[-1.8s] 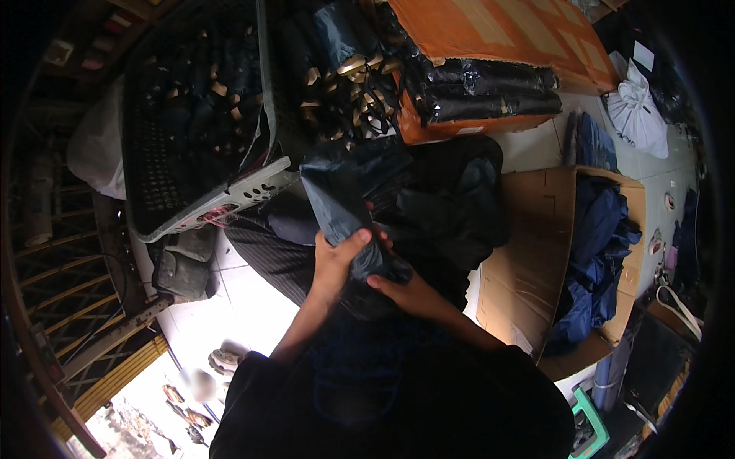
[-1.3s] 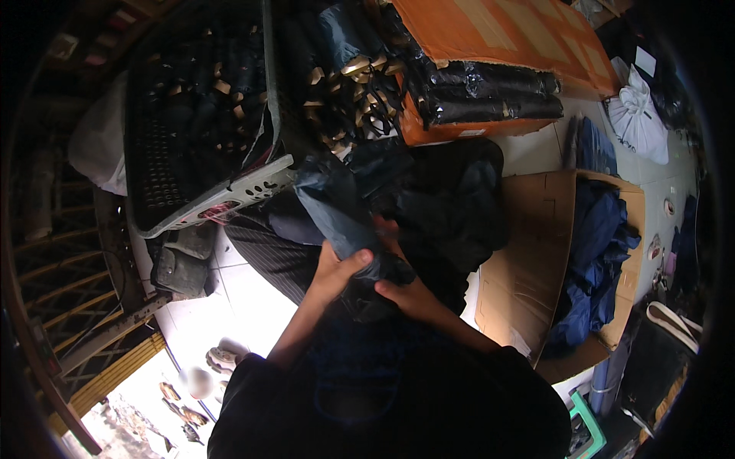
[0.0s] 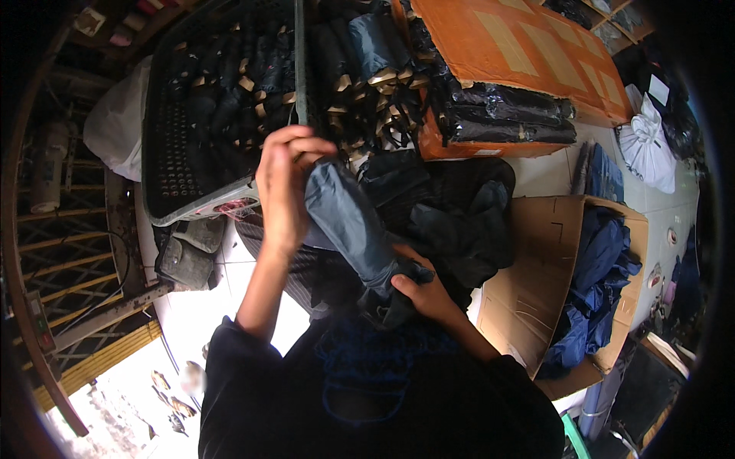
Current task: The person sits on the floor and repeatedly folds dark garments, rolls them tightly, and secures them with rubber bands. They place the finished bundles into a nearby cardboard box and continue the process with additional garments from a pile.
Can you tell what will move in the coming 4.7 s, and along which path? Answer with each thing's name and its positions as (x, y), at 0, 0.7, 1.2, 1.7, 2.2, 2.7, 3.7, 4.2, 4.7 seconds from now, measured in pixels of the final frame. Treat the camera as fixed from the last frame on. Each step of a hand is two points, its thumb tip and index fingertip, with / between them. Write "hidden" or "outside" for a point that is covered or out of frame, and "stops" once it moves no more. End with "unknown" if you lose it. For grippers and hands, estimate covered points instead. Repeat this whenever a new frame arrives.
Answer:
folded umbrella in a blue-grey sleeve: (354, 232) (350, 194) (366, 173) (349, 175) (352, 176) (368, 154) (360, 158) (391, 149) (399, 158)
left hand: (302, 156)/(317, 145) (387, 219)/(391, 212) (355, 184)/(378, 171) (373, 184)/(371, 164) (391, 226)/(392, 177) (376, 205)/(370, 192) (396, 182)/(391, 158) (371, 206)/(362, 168) (383, 225)/(381, 211)
right hand: (388, 280)/(384, 249) (388, 244)/(387, 222) (378, 245)/(387, 207) (378, 247)/(384, 205) (374, 257)/(396, 205) (386, 226)/(412, 201) (379, 236)/(388, 200) (407, 222)/(392, 197) (425, 212)/(378, 226)

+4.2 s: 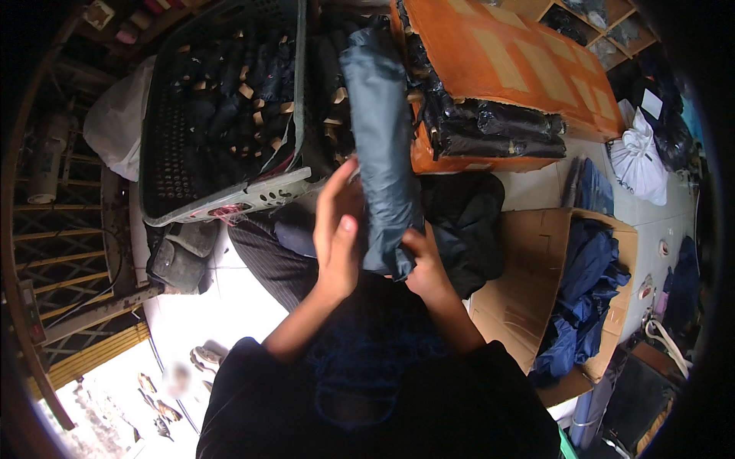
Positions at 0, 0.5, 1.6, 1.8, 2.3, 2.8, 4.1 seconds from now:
folded umbrella in a blue-grey sleeve: (385, 161) (392, 170) (401, 174) (401, 175) (390, 181) (375, 185) (363, 159)
left hand: (363, 214)/(356, 178) (375, 234)/(373, 219) (378, 240)/(376, 230) (379, 231)/(365, 210) (370, 240)/(375, 226) (360, 249)/(359, 244) (393, 170)/(376, 151)
right hand: (398, 232)/(383, 208) (416, 222)/(370, 235) (425, 224)/(374, 246) (400, 228)/(388, 258) (388, 236)/(384, 265) (429, 240)/(369, 275) (367, 228)/(370, 220)

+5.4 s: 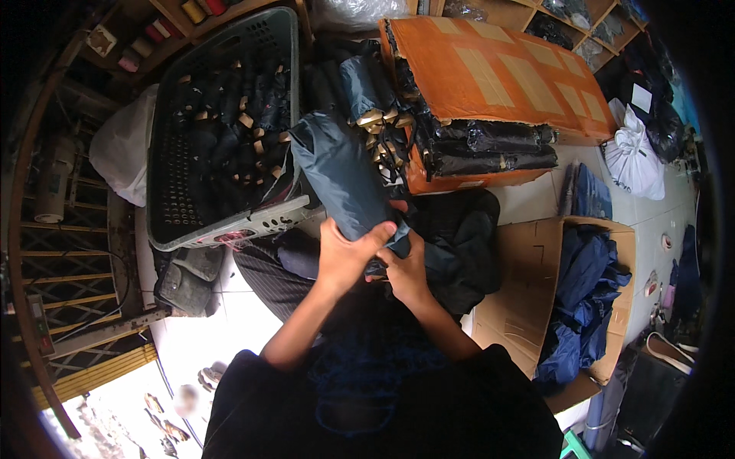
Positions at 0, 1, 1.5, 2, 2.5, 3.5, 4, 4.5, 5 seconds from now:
folded umbrella in a blue-grey sleeve: (349, 189) (340, 193) (322, 195) (338, 203) (354, 217) (364, 173) (359, 186) (366, 207) (382, 248)
left hand: (390, 224)/(390, 207) (385, 237)/(374, 217) (361, 214)/(354, 200) (387, 244)/(377, 230) (394, 237)/(381, 219) (378, 225)/(379, 222) (359, 232)/(360, 217) (381, 245)/(381, 233) (377, 230)/(368, 213)
right hand: (368, 245)/(373, 219) (366, 247)/(375, 227) (373, 241)/(358, 239) (389, 236)/(369, 250) (386, 247)/(363, 247) (379, 223)/(375, 229) (385, 215)/(383, 247) (396, 230)/(391, 252) (408, 240)/(402, 213)

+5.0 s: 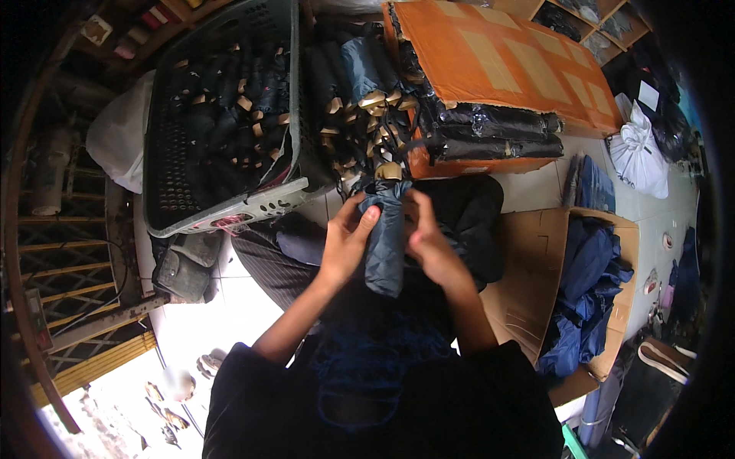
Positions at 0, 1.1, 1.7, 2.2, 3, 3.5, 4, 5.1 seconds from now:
folded umbrella in a blue-grey sleeve: (385, 233) (383, 252) (384, 252) (381, 257) (380, 266) (372, 265) (380, 291) (382, 296)
left hand: (380, 214)/(370, 196) (361, 224)/(355, 228) (363, 242)/(356, 238) (359, 249)/(356, 236) (357, 258)/(351, 247) (354, 253)/(350, 249) (363, 258)/(356, 260) (377, 266)/(365, 265)
right hand: (412, 225)/(406, 197) (370, 239)/(380, 216) (375, 233)/(383, 220) (367, 244)/(377, 226) (361, 263)/(383, 225) (361, 274)/(379, 240) (384, 271)/(392, 256) (395, 281)/(399, 272)

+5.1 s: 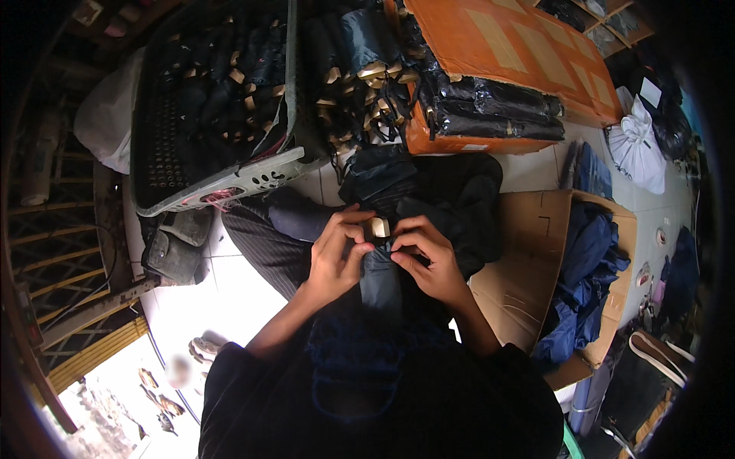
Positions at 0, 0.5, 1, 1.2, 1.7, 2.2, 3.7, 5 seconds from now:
folded umbrella in a blue-grey sleeve: (380, 273) (390, 273) (389, 269) (388, 271) (372, 263) (379, 241) (372, 262) (376, 227)
left hand: (375, 241)/(362, 240) (384, 247)/(370, 244) (381, 241)/(369, 239) (381, 240)/(370, 239) (356, 239)/(349, 236) (364, 242)/(366, 228) (376, 253)/(364, 244) (366, 223)/(355, 213)
right hand: (393, 257)/(397, 248) (407, 238)/(410, 234) (403, 237)/(406, 233) (405, 240)/(407, 238) (386, 264)/(385, 233) (351, 273)/(385, 233) (352, 292)/(368, 241) (359, 254)/(393, 215)

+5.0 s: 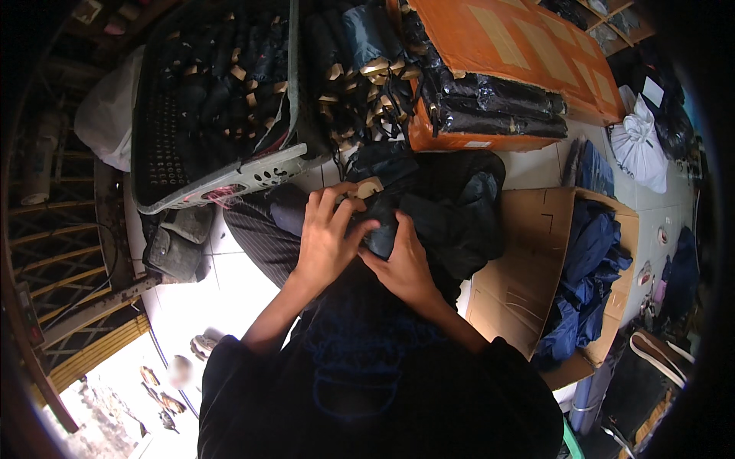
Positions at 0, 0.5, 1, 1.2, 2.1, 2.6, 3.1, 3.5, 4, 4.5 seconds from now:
folded umbrella in a blue-grey sleeve: (379, 224) (377, 233) (373, 239) (373, 231) (373, 226) (376, 227) (380, 222) (372, 231) (382, 240) (419, 131)
left hand: (369, 220)/(358, 210) (366, 217)/(353, 213) (365, 214)/(354, 207) (366, 213)/(354, 205) (364, 215)/(357, 207) (364, 219)/(355, 210) (357, 214)/(353, 206) (358, 214)/(351, 208) (360, 211)/(347, 208) (379, 177)/(345, 157)
right hand: (362, 251)/(396, 211) (359, 260)/(382, 225) (354, 265)/(374, 224) (353, 254)/(379, 220) (356, 244)/(382, 216) (363, 245)/(389, 217) (371, 241)/(396, 212) (364, 257)/(376, 218) (377, 253)/(370, 224) (447, 132)/(439, 100)

